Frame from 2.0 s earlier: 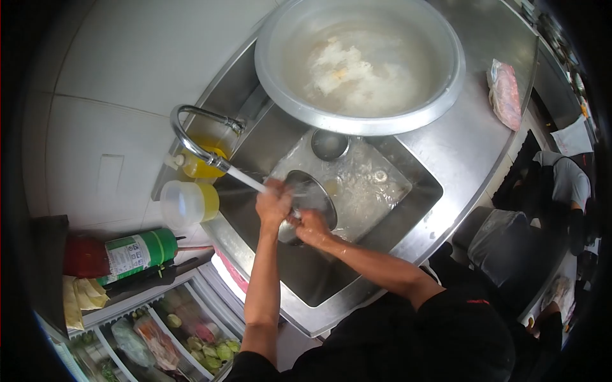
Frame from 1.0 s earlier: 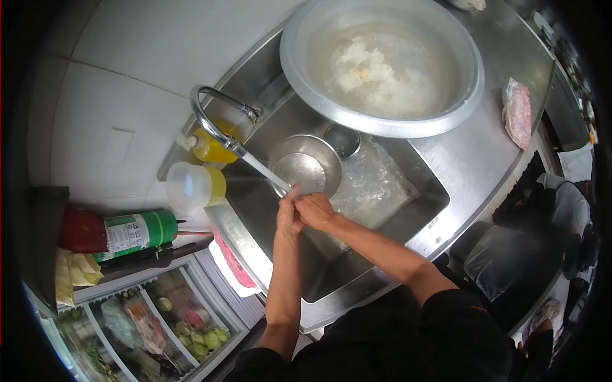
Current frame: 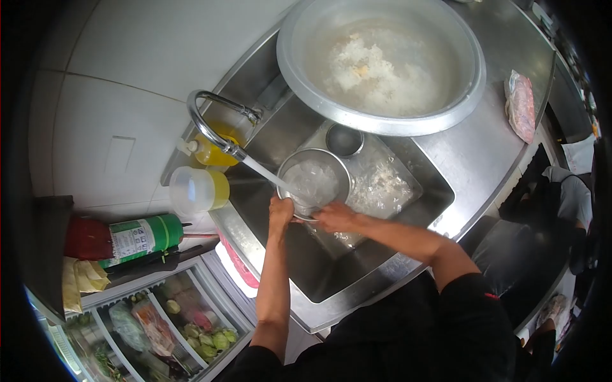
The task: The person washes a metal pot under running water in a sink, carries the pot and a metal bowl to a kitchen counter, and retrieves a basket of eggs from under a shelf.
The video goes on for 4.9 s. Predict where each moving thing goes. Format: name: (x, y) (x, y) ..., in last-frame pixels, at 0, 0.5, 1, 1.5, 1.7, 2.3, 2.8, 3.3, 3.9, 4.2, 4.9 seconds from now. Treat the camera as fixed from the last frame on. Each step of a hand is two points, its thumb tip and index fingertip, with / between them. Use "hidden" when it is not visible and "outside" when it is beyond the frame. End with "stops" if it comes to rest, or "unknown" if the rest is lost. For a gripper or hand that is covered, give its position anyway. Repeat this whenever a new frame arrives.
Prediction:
steel pot: (314, 184) (309, 174) (302, 169) (307, 171) (307, 172) (314, 183) (318, 192) (314, 173) (308, 190) (306, 191) (341, 191)
chrome faucet handle: (254, 116) (254, 116) (254, 116) (254, 116) (254, 116) (254, 116) (254, 116) (254, 116) (254, 116) (254, 116) (242, 121)
left hand: (287, 198)/(284, 186) (283, 191)/(270, 177) (279, 187)/(261, 170) (283, 185)/(270, 170) (284, 187)/(270, 171) (291, 178)/(279, 167) (286, 185)/(301, 180) (299, 189)/(309, 190) (281, 211)/(278, 201) (278, 211)/(262, 189) (334, 219)/(339, 218)
right hand: (321, 217)/(316, 212) (324, 208)/(316, 201) (315, 205)/(304, 192) (316, 207)/(306, 192) (317, 207)/(306, 194) (308, 211)/(312, 206) (324, 185)/(326, 188) (310, 213)/(306, 206) (283, 213)/(280, 216) (311, 183)/(310, 175) (241, 132)/(245, 126)

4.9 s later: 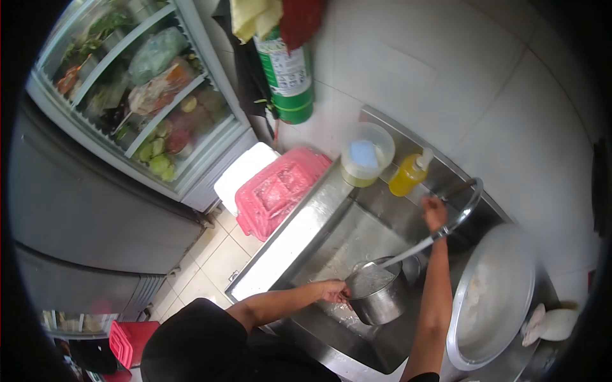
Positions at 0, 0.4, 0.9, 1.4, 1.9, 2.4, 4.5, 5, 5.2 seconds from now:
steel pot: (377, 291) (365, 294) (356, 296) (313, 290) (242, 216) (217, 272) outside outside hidden
left hand: (349, 290)/(351, 294) (337, 307)/(339, 313) (322, 307)/(321, 314) (277, 291)/(267, 291) (228, 228)/(218, 231) (219, 283)/(204, 283) outside outside outside
right hand: (424, 198)/(426, 198) (440, 226)/(435, 225) (357, 325)/(356, 320) (296, 324)/(297, 325) (224, 329)/(222, 326) (184, 318)/(182, 315) (133, 321)/(134, 321) outside outside

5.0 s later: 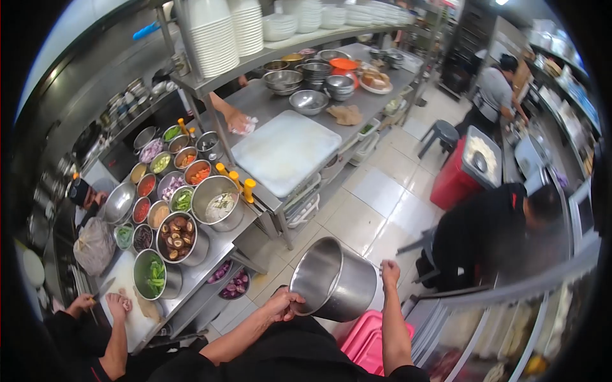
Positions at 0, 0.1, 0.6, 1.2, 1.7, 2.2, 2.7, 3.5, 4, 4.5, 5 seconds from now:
steel pot: (334, 280) (331, 243) (267, 142) (248, 153) (248, 153) (248, 153) (248, 153) (248, 153) (248, 153) hidden hidden
steel mixing bowl: (309, 101) (309, 101) (309, 101) (309, 101) (308, 101) (319, 112) (330, 174) (254, 327) outside outside outside
left hand: (301, 296)/(300, 298) (303, 264)/(303, 265) (261, 160)/(261, 162) (252, 170)/(262, 179) (311, 108)/(312, 116) (315, 127)/(314, 129) (341, 193)/(340, 196) (282, 340)/(281, 340) outside outside outside
right hand: (383, 260)/(382, 261) (375, 224)/(374, 225) (388, 230)/(389, 233) (337, 117)/(339, 108) (343, 112)/(344, 105) (342, 112)/(343, 103) (339, 113)/(340, 105) (260, 280)/(250, 279) outside outside outside

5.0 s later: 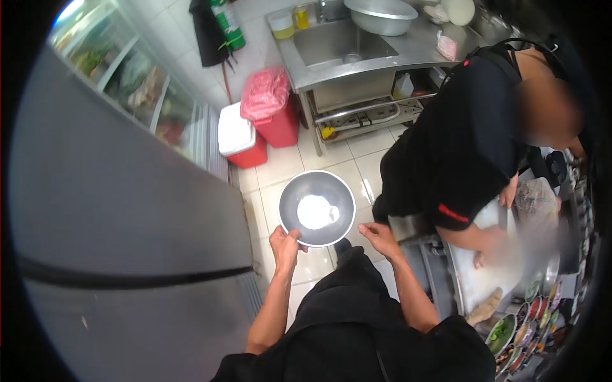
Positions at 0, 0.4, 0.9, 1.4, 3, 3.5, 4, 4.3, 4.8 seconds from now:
steel mixing bowl: (317, 207) (270, 162) (324, 119) (380, 125) hidden hidden hidden hidden hidden
left hand: (298, 229)/(296, 227) (260, 186)/(258, 182) (285, 125)/(285, 135) (299, 112)/(299, 127) (394, 39)/(393, 48) unknown
right hand: (360, 226)/(363, 223) (295, 163)/(301, 166) (335, 128)/(336, 133) (383, 130)/(386, 136) (465, 80)/(464, 81) unknown

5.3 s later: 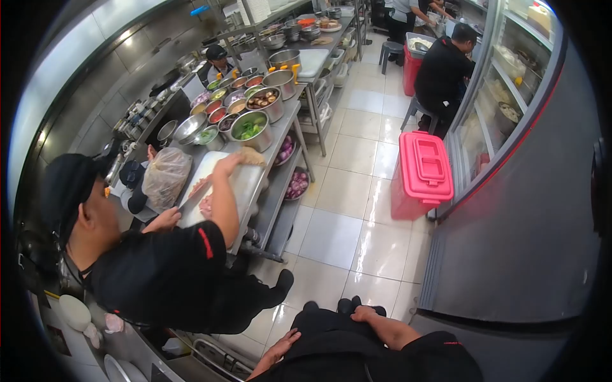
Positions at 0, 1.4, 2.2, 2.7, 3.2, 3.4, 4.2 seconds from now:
left hand: (300, 331)/(297, 327) (337, 149)/(343, 163) (334, 112)/(334, 119) (336, 119)/(335, 127) (325, 127)/(325, 134) (319, 131)/(320, 138) (316, 138)/(315, 142)
right hand: (351, 314)/(357, 310) (388, 134)/(390, 135) (388, 125)/(392, 126) (338, 110)/(341, 112) (323, 116)/(326, 122) (330, 113)/(332, 118) (333, 101)/(337, 106)

